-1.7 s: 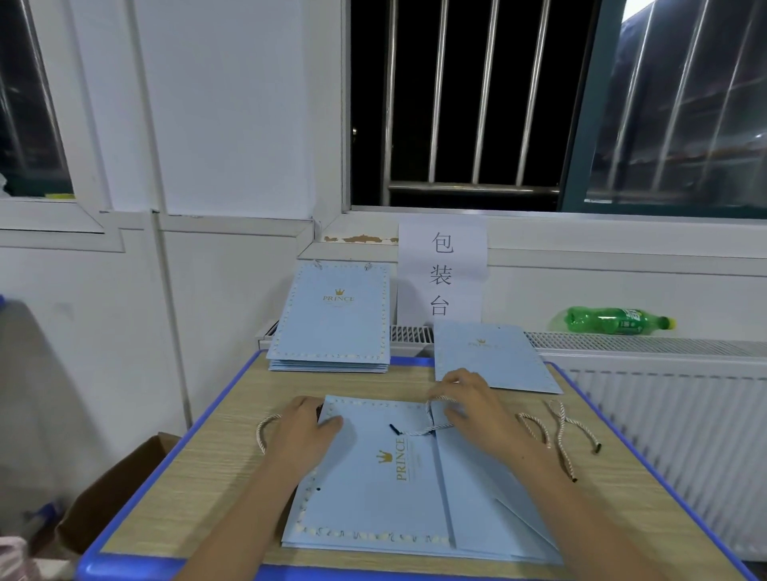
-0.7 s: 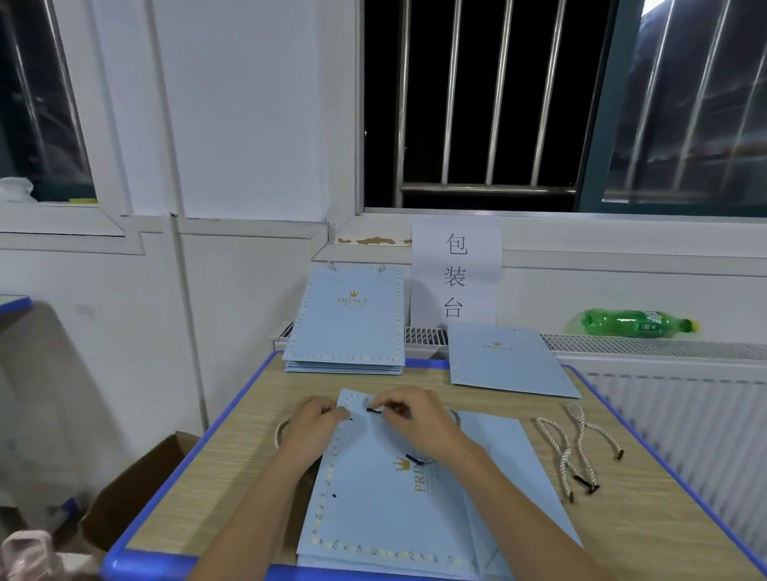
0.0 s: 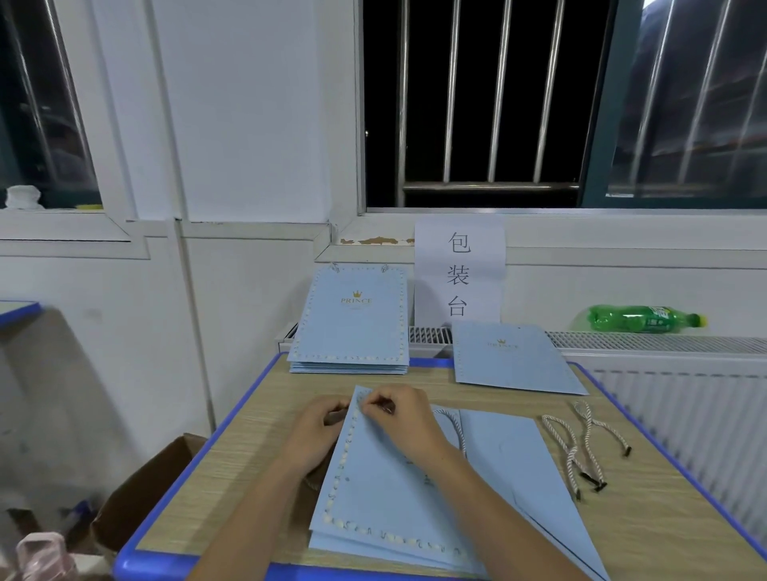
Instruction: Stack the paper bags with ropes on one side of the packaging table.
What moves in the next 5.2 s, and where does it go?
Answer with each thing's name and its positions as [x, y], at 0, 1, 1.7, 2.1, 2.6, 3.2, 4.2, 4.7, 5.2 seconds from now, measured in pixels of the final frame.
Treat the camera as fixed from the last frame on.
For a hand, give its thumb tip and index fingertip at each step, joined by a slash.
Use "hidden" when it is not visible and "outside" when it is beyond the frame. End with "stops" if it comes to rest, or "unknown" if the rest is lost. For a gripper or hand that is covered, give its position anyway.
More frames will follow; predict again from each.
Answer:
light blue PRINCE paper bag: [441, 482] [442, 485] [445, 482] [445, 475] [437, 463] [444, 456] [449, 459] stops
white rope handle with black tips: [458, 429] [456, 438] [454, 436] [451, 430] [424, 408] [402, 429] [381, 441] [407, 438] [433, 436]
left hand: [357, 415]/[368, 414] [350, 413]/[351, 431] [370, 418]/[362, 422] [360, 411]/[338, 420] [344, 396]/[333, 419] [350, 449]/[322, 470] [349, 462]/[360, 461] [349, 462]/[367, 463] [349, 464]/[339, 466]
right hand: [363, 405]/[357, 407] [371, 408]/[366, 413] [373, 401]/[369, 410] [388, 384]/[384, 392] [438, 450]/[426, 439] [381, 442]/[375, 445] [352, 451]/[358, 444] [352, 444]/[362, 444] [351, 446]/[355, 444]

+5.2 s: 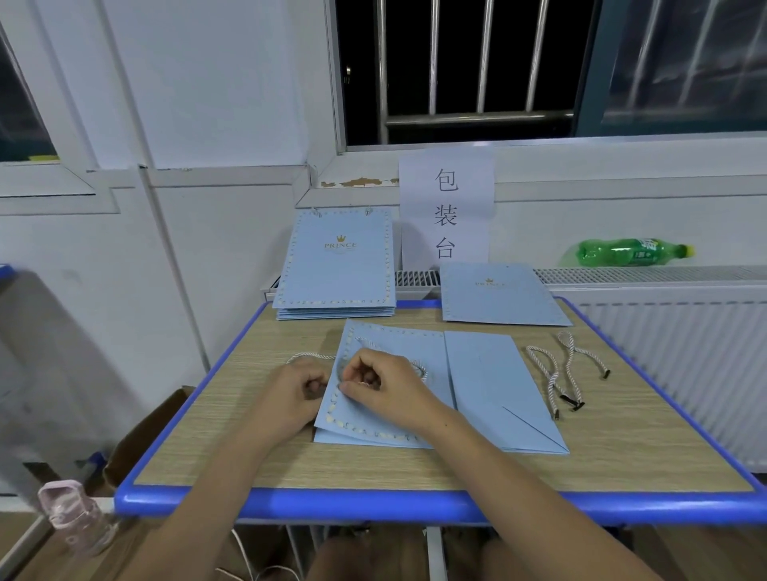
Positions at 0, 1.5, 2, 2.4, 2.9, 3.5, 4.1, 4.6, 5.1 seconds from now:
light blue PRINCE paper bag: [436, 386] [438, 385] [437, 385] [440, 387] [439, 386] [443, 349] [462, 318] [413, 398] [402, 386]
white rope handle with black tips: [418, 369] [372, 370] [290, 364] [334, 347] [333, 342] [347, 325] [318, 297] [300, 313] [354, 315]
left hand: [339, 400]/[328, 401] [366, 385]/[349, 400] [284, 365]/[265, 356] [325, 370]/[331, 344] [339, 378]/[342, 361] [351, 359]/[350, 341] [347, 311]/[336, 293] [318, 288]/[319, 291] [377, 375]/[353, 342]
right hand: [338, 382]/[342, 380] [345, 361]/[348, 361] [344, 371]/[349, 347] [342, 380]/[352, 346] [350, 369]/[354, 348] [337, 360]/[350, 338] [407, 242]/[426, 226] [447, 347]/[438, 341] [417, 369]/[427, 341]

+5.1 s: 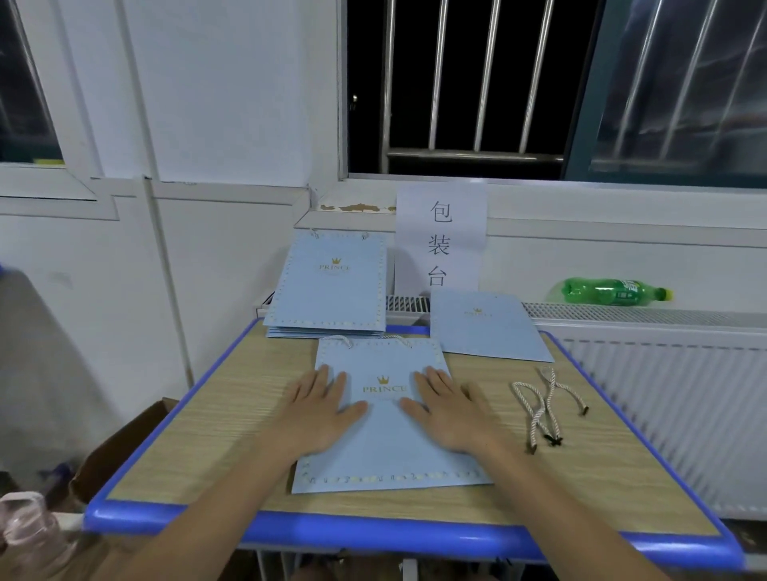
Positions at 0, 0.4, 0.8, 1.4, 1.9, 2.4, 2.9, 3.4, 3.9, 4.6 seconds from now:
light blue PRINCE paper bag: [386, 412] [387, 413] [386, 351] [388, 399] [375, 434] [373, 446] [363, 448] [374, 419] [343, 295] [337, 279]
left hand: [362, 400]/[340, 365] [350, 400]/[307, 375] [338, 356]/[333, 306] [345, 334]/[322, 320] [399, 361]/[392, 328] [383, 386]/[359, 347] [337, 373]/[296, 348] [329, 404]/[329, 360] [290, 274]/[297, 271] [303, 297]/[282, 278]
right hand: [402, 396]/[414, 369] [418, 390]/[454, 386] [448, 354]/[442, 345] [426, 324]/[449, 320] [397, 348]/[434, 325] [404, 370]/[407, 347] [409, 374]/[430, 356] [428, 365]/[438, 378] [412, 327]/[399, 316] [370, 309]/[377, 300]

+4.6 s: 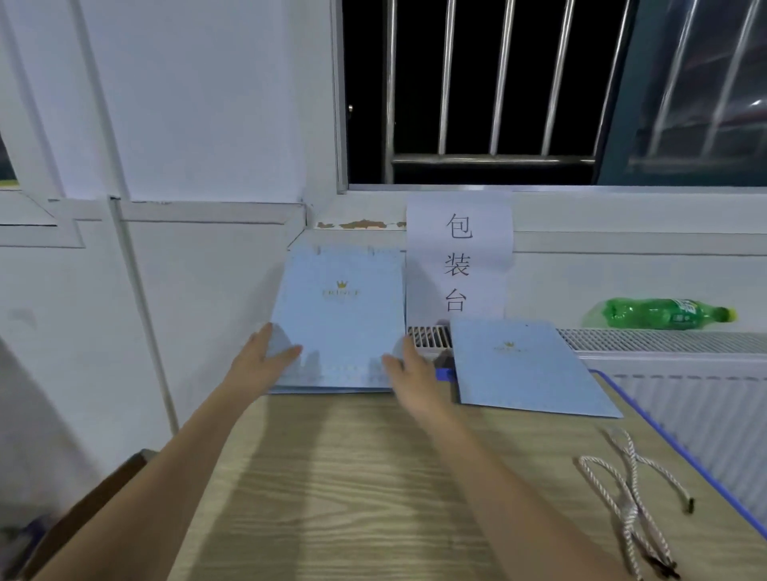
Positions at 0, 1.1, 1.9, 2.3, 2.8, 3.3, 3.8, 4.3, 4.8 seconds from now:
light blue PRINCE paper bag: [525, 367] [525, 367] [523, 366] [540, 357] [513, 377] [400, 521] [408, 526] [440, 531] [515, 573]
white rope handle with black tips: [593, 464] [593, 464] [593, 464] [593, 464] [593, 464] [593, 464] [628, 562] [581, 491] [527, 498]
left hand: [298, 341]/[271, 316] [311, 366]/[267, 328] [506, 415]/[465, 371] [472, 376]/[484, 373] [417, 354]/[397, 331] [323, 468]/[307, 459] [321, 467]/[285, 485] [350, 478]/[333, 451] [364, 471]/[369, 500]
right hand: [382, 354]/[390, 341] [371, 365]/[409, 325] [573, 403]/[593, 403] [630, 376]/[629, 358] [676, 381]/[672, 351] [517, 448]/[512, 445] outside/[614, 574] [494, 435]/[501, 444] [374, 449]/[387, 467]

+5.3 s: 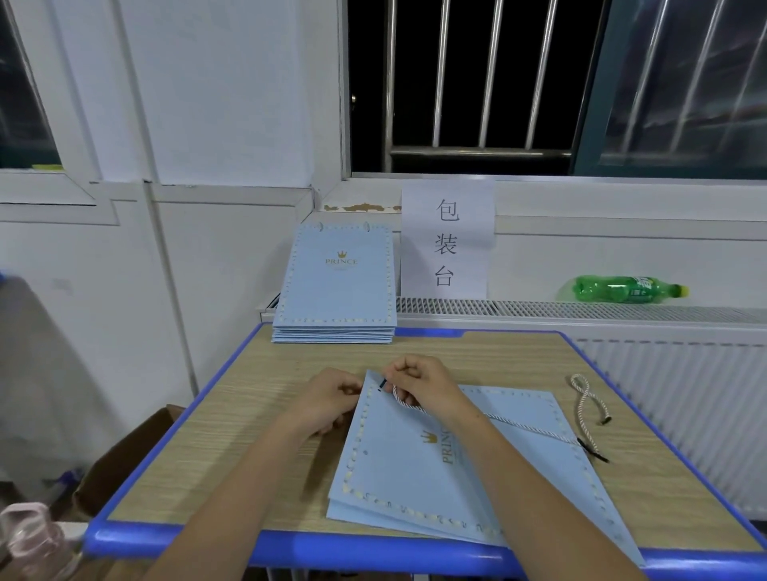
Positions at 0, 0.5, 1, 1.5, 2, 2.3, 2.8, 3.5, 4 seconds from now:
light blue PRINCE paper bag: [473, 462] [472, 463] [474, 462] [474, 462] [472, 462] [460, 451] [443, 431] [423, 412] [426, 411]
white rope handle with black tips: [491, 418] [492, 422] [495, 424] [496, 422] [489, 426] [477, 416] [488, 408] [410, 358] [411, 364]
left hand: [372, 394]/[380, 403] [372, 391]/[379, 409] [381, 394]/[393, 394] [363, 394]/[372, 402] [370, 382]/[368, 408] [363, 391]/[373, 404] [348, 383]/[336, 394] [332, 372]/[332, 356] [329, 382]/[322, 386]
right hand: [385, 373]/[382, 377] [382, 376]/[382, 380] [379, 387]/[384, 383] [384, 385]/[383, 385] [383, 381]/[384, 390] [373, 376]/[377, 386] [376, 373]/[381, 371] [390, 372]/[387, 373] [401, 386]/[428, 334]

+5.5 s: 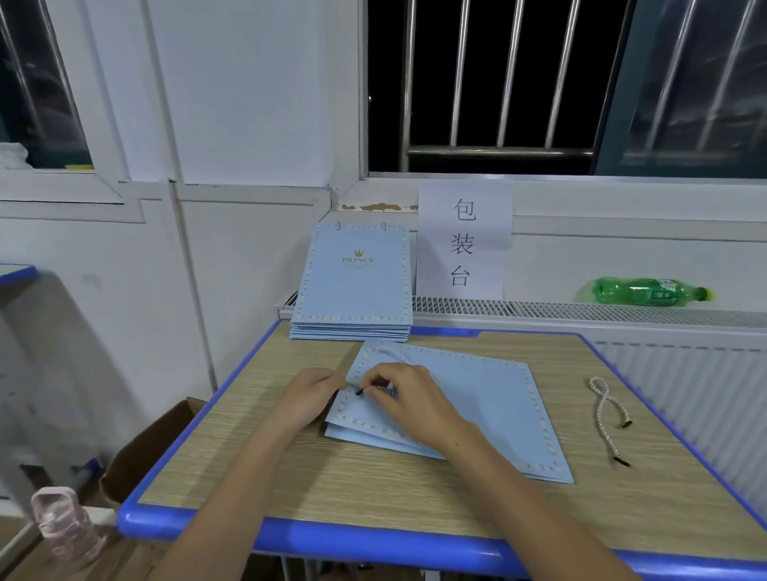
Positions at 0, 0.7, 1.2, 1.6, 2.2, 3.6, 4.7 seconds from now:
light blue PRINCE paper bag: [448, 405] [457, 405] [458, 401] [461, 401] [461, 402] [451, 407] [473, 356]
white rope handle with black tips: [401, 358] [403, 358] [409, 362] [416, 362] [417, 362] [297, 386] [294, 409]
left hand: [344, 380]/[331, 389] [370, 392]/[384, 387] [354, 398]/[363, 401] [366, 367]/[361, 399] [363, 389]/[364, 404] [415, 452]/[402, 384] [372, 290]/[373, 299]
right hand: [365, 384]/[355, 386] [370, 377]/[370, 379] [378, 388]/[379, 390] [382, 372]/[381, 384] [385, 366]/[382, 391] [393, 395]/[388, 377] [473, 251]/[484, 237]

